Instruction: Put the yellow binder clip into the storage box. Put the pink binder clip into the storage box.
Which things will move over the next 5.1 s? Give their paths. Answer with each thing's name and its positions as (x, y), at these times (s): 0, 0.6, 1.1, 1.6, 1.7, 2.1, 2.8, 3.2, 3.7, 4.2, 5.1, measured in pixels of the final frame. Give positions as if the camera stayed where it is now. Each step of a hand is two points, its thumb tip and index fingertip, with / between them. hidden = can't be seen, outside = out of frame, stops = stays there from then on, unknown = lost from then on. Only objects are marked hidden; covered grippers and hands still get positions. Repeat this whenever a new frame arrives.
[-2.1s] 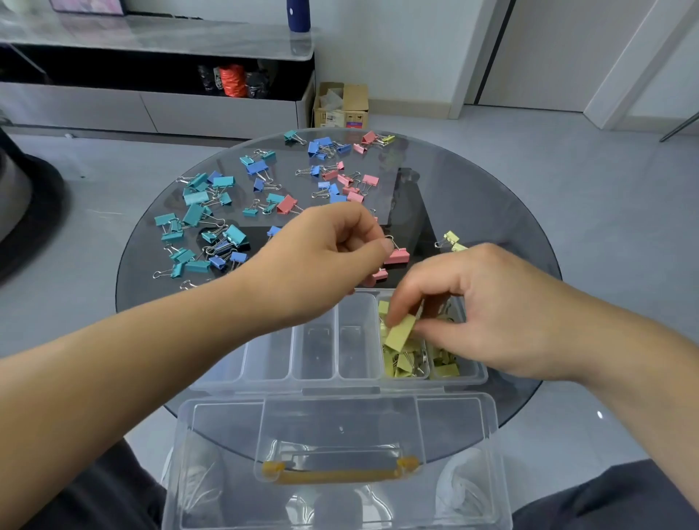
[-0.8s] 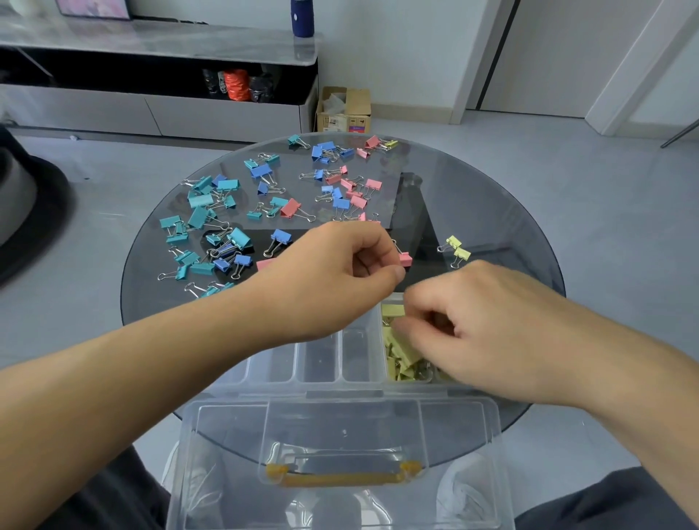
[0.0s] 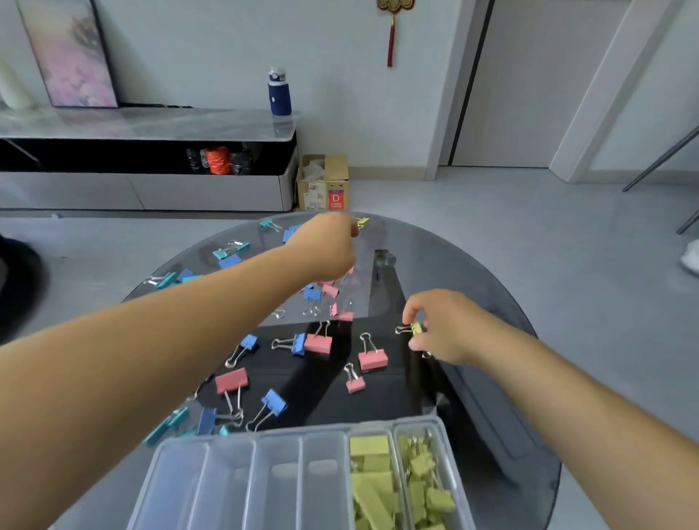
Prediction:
pair of small yellow binder clips: (416, 328) (409, 315) (425, 327) (437, 418) (440, 454) (439, 501) hidden hidden hidden hidden hidden
small yellow binder clip: (363, 223) (361, 251) (360, 289) (367, 401) (379, 402) (419, 466) (415, 445) (415, 445) (415, 445) (415, 445) hidden
pair of pink binder clips: (368, 365) (368, 365) (368, 365) (368, 365) (368, 365) (368, 365) (368, 365) (364, 347) (391, 349) (365, 350) (341, 425)
pink binder clip: (318, 343) (318, 343) (318, 343) (318, 343) (318, 343) (318, 343) (318, 343) (318, 343) (326, 334) (339, 332) (320, 479)
left hand: (341, 244)/(355, 234) (364, 227)/(385, 230) (362, 296)/(369, 283) (391, 419)/(374, 408) (404, 423)/(386, 408) (429, 450)/(428, 439) (323, 338)/(334, 332) (334, 351)/(346, 314) (350, 339)/(359, 303) (351, 313)/(364, 316) (328, 511)/(344, 499)
right hand: (410, 340)/(401, 324) (407, 327)/(399, 317) (413, 338)/(414, 344) (416, 436)/(415, 437) (423, 477)/(418, 467) (446, 469)/(442, 460) (401, 358)/(397, 360) (339, 382)/(355, 350) (371, 374)/(379, 348) (347, 354)/(376, 352) (325, 453)/(343, 433)

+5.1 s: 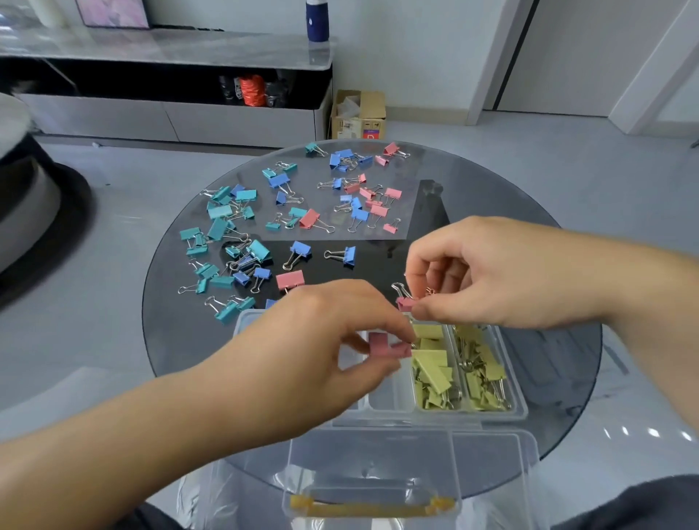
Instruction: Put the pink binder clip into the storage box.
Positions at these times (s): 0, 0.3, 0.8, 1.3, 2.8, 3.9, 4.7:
pair of pink binder clips: (408, 302) (424, 310) (391, 355) (391, 355) (391, 355) hidden hidden
pink binder clip: (384, 346) (384, 394) (384, 394) (384, 394) (384, 394) (384, 394) hidden
bunch of small pink binder clips: (378, 210) (378, 210) (378, 210) (386, 208) (381, 300) (388, 391) hidden
bunch of small pink binder clips: (393, 193) (393, 193) (393, 193) (396, 192) (400, 234) (379, 336) hidden
medium pink binder clip: (309, 219) (309, 219) (309, 219) (309, 219) (309, 219) (309, 219) (328, 231)
left hand: (399, 362)/(415, 352) (389, 365)/(385, 340) (337, 266)/(343, 258) (389, 217)/(395, 192) (406, 328)/(411, 312) (358, 301)/(381, 301) (324, 217)/(325, 214)
right hand: (402, 312)/(413, 305) (382, 331)/(407, 322) (389, 279)/(383, 276) (378, 233)/(384, 190) (402, 240)/(414, 237) (374, 327)/(394, 330) (366, 192)/(347, 191)

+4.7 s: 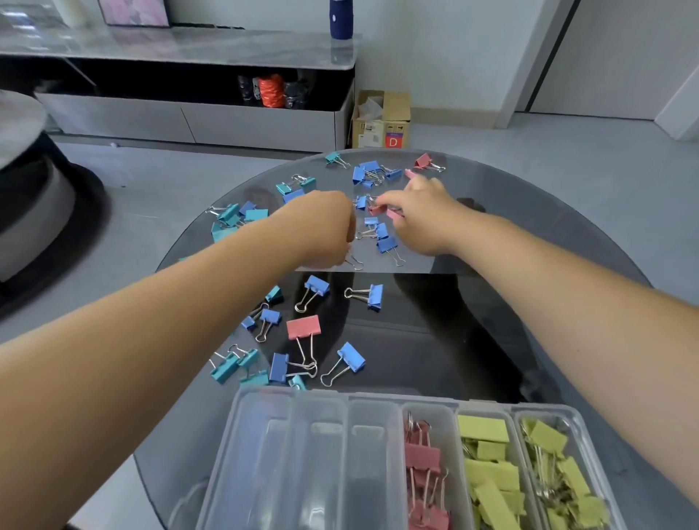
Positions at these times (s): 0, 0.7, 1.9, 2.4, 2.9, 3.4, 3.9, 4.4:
medium pink binder clip: (349, 260) hidden (433, 476) (428, 500) (434, 499) stops
bunch of pink binder clips: (384, 211) (426, 248) (463, 306) (467, 304) (470, 306) (515, 332) (485, 475) (455, 477)
left hand: (345, 245)/(347, 239) (392, 195)/(396, 190) (445, 493)/(484, 481) (441, 456)/(491, 438) (431, 461)/(455, 482) (475, 522)/(475, 470) (395, 388)/(421, 377) (455, 450)/(434, 425)
right hand: (394, 214)/(372, 211) (429, 247)/(426, 241) (481, 298)/(455, 308) (456, 323)/(449, 300) (467, 313)/(456, 302) (496, 338)/(490, 325) (466, 480)/(442, 463) (458, 406)/(466, 398)

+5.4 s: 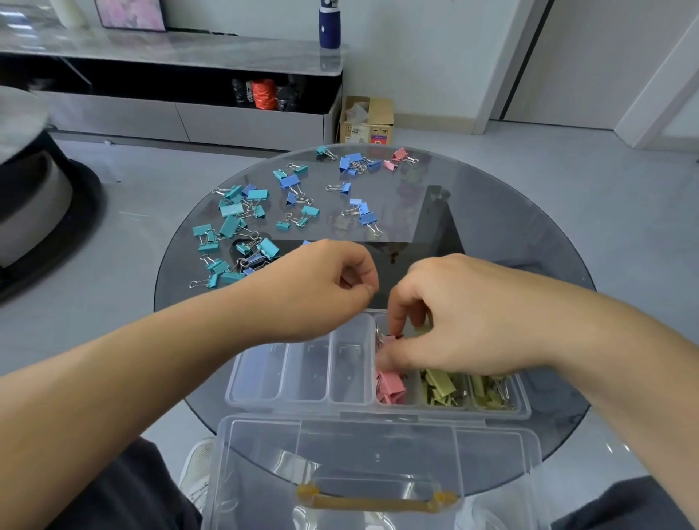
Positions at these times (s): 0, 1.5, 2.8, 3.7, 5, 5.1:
pair of pink binder clips: (396, 158) (404, 179) (393, 298) (408, 308) (394, 348) (400, 347)
large pink binder clip: (298, 276) (298, 276) (340, 211) (368, 242) (381, 311) (379, 312)
left hand: (372, 284)/(378, 293) (351, 168)/(367, 173) (351, 214)/(341, 203) (375, 247)/(373, 243) (388, 325)/(398, 313) (388, 331)/(391, 314)
right hand: (366, 361)/(395, 340) (390, 191)/(392, 189) (363, 311)/(396, 308) (387, 318)/(405, 320) (383, 345)/(408, 335) (388, 354)/(401, 344)

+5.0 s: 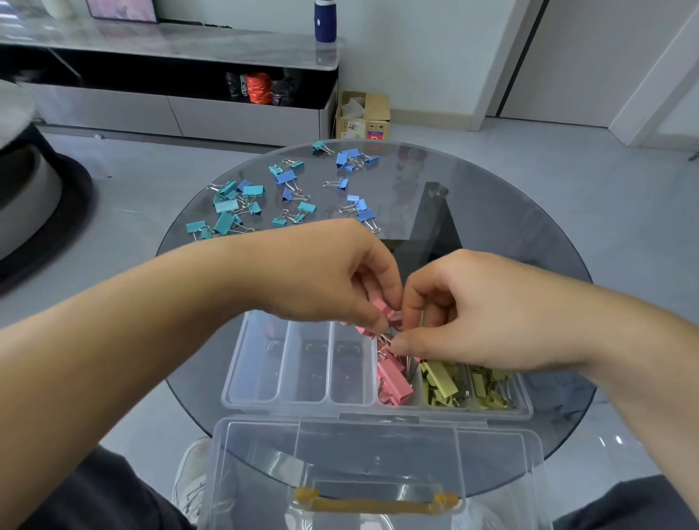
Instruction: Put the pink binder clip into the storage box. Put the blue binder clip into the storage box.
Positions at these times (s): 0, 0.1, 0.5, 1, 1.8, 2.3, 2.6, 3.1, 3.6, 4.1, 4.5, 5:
pair of pink binder clips: (398, 350) (404, 349) (393, 351) (395, 355) (400, 352) (412, 372) stops
large pink binder clip: (382, 310) (380, 311) (381, 312) (375, 292) (379, 288) (383, 306) (399, 303) (385, 335) (391, 334) (396, 340) stops
bunch of small blue binder clips: (363, 210) (363, 210) (363, 210) (363, 210) (363, 210) (363, 210) (363, 210) (363, 210) (363, 210) (363, 210) (379, 213) (402, 235)
left hand: (389, 325)/(399, 313) (390, 331)/(392, 313) (393, 308)/(396, 308) (381, 283)/(387, 287) (385, 275)/(391, 282) (394, 294)/(400, 287) (408, 302)/(377, 279) (387, 268)/(386, 280) (372, 259)/(374, 269) (330, 247)/(331, 221) (362, 283)/(370, 246) (351, 274)/(350, 252)
right hand: (384, 346)/(409, 335) (390, 355)/(403, 344) (385, 343)/(413, 342) (391, 376)/(373, 355) (386, 350)/(414, 345) (400, 297)/(414, 292) (387, 319)/(399, 298) (375, 333)/(388, 327) (390, 323)/(402, 329) (355, 217)/(357, 188) (363, 232)/(364, 221) (379, 251)/(389, 244)

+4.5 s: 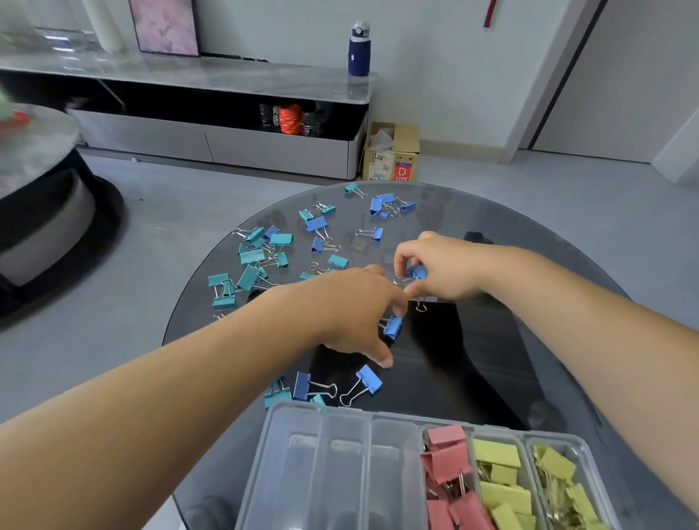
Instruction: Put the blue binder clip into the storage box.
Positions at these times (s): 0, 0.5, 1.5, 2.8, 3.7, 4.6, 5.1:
blue binder clip: (392, 327) (386, 338) outside stops
bunch of small blue binder clips: (418, 272) (443, 300) (386, 473) (386, 473) (386, 473) hidden hidden
bunch of blue binder clips: (377, 203) (377, 203) (377, 203) (385, 198) (388, 254) (384, 520) (384, 520)
bunch of blue binder clips: (406, 207) (406, 207) (406, 207) (407, 204) (436, 294) (434, 340) (437, 460)
left hand: (398, 360)/(407, 312) (389, 357)/(388, 329) (384, 375)/(388, 356) (396, 244)/(372, 204) (401, 269)/(398, 245) (373, 481)/(442, 478) (348, 373)/(379, 385)
right hand: (399, 293)/(400, 280) (417, 318)/(429, 312) (381, 462)/(402, 461) (421, 208)/(394, 176) (441, 306)/(445, 295) (442, 373)/(446, 353) (388, 488)/(378, 459)

